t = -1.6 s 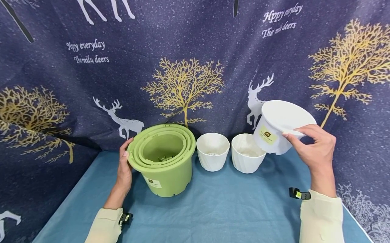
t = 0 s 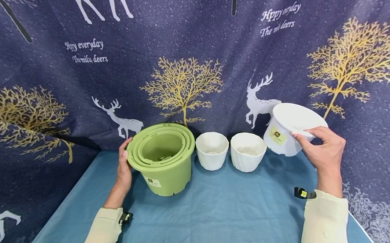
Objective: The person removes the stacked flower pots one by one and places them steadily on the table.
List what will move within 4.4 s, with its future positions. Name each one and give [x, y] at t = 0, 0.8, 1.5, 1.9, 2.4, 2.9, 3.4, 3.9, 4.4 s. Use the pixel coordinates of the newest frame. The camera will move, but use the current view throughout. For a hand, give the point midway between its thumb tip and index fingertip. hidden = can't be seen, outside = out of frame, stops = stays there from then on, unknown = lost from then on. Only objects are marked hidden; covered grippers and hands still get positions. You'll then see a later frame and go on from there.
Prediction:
white rimmed flower pot with label: [294, 129] [294, 134] [292, 138] [292, 140] [291, 143] [290, 145] stops
right hand: [301, 133] [298, 139] [296, 141] [296, 142] [295, 144] [293, 145] [293, 147] [290, 149] [289, 150]

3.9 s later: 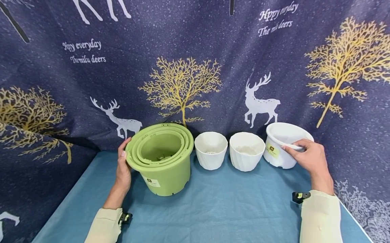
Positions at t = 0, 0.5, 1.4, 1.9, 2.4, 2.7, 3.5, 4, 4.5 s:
right hand: [289, 148] [288, 149] [285, 149] [286, 148] [285, 146] [282, 144] [279, 143] [277, 142] [274, 141]

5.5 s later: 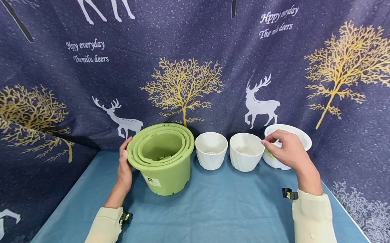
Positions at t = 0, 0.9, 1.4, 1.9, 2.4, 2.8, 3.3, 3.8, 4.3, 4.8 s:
right hand: [263, 144] [256, 144] [250, 147] [246, 148] [241, 149] [239, 149] [236, 149] [231, 150] [229, 151] [226, 152]

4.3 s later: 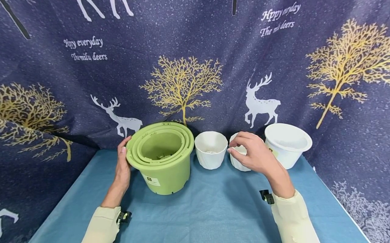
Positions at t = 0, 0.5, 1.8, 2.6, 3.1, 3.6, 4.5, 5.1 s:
right hand: [229, 150] [226, 151] [215, 151] [211, 153] [209, 154] [206, 154] [198, 154] [194, 154]

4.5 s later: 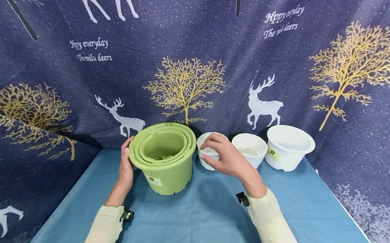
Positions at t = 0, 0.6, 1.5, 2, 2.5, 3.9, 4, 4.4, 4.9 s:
right hand: [200, 154] [197, 155] [194, 156] [189, 155] [184, 156] [178, 154] stops

